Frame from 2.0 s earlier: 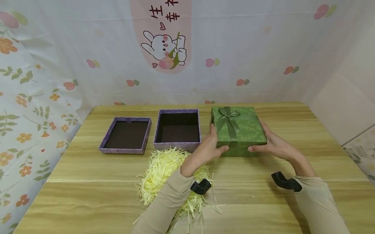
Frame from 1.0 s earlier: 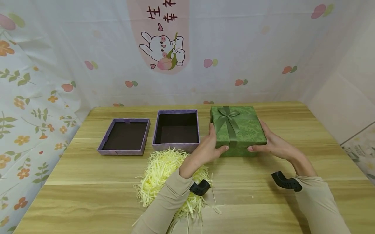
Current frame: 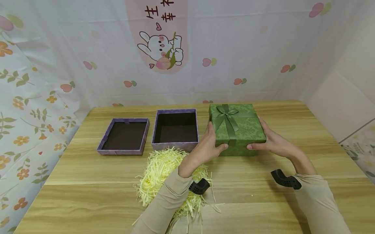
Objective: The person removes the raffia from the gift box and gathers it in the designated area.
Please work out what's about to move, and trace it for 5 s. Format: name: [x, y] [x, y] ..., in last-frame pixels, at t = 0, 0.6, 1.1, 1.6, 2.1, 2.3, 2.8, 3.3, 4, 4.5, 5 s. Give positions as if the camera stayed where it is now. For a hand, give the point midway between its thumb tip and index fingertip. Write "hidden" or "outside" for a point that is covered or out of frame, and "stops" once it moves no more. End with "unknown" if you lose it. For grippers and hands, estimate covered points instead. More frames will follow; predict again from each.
green gift box lid with ribbon bow: [237, 124] [237, 122] [239, 119] [242, 117] [244, 115] [244, 114] [244, 112] [242, 119] [240, 117] [245, 112] [248, 111]
left hand: [222, 132] [222, 131] [222, 128] [230, 124] [232, 126] [232, 124] [225, 120] [222, 122] [216, 113] [215, 120] [219, 121]
right hand: [254, 129] [254, 127] [260, 124] [261, 123] [261, 121] [262, 120] [276, 117] [279, 120] [276, 120] [279, 113] [281, 114]

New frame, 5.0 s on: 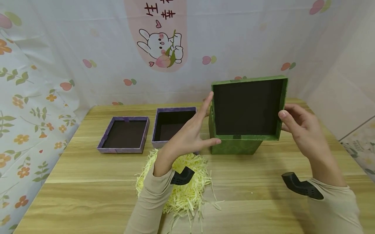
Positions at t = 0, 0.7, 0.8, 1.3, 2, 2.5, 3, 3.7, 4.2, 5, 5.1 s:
green gift box lid with ribbon bow: [248, 109] [245, 107] [246, 110] [256, 110] [297, 104] [293, 116] [289, 123] [282, 129] stops
left hand: [219, 119] [220, 119] [219, 119] [223, 116] [222, 142] stops
right hand: [281, 112] [286, 107] [283, 111] [291, 111] [329, 108] [324, 117] [316, 122] [308, 128] [307, 129] [301, 115] [296, 114]

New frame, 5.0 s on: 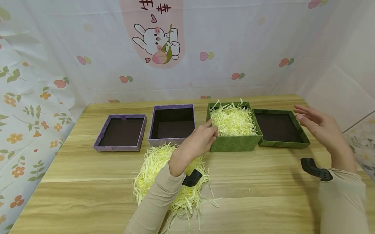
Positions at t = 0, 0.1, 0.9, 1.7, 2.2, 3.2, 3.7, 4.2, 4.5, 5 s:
bunch of pale yellow raffia: [233, 121] [233, 121] [233, 121] [227, 120] [228, 121] [229, 122] [228, 122] [227, 125] [226, 126] [229, 123]
right hand: [299, 112] [294, 111] [229, 117] [221, 126] [221, 127] [222, 127] [223, 125] [224, 126] [226, 126] [228, 118]

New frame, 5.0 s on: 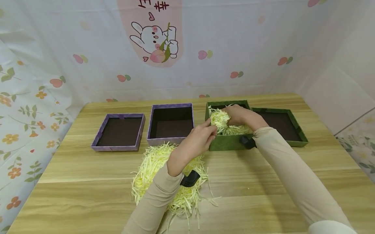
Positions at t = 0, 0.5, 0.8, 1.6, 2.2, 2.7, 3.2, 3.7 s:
bunch of pale yellow raffia: [227, 122] [231, 119] [234, 115] [250, 109] [261, 127] [263, 150] [259, 172] [247, 180]
right hand: [227, 117] [230, 108] [234, 103] [254, 94] [268, 115] [271, 138] [268, 159] [249, 171]

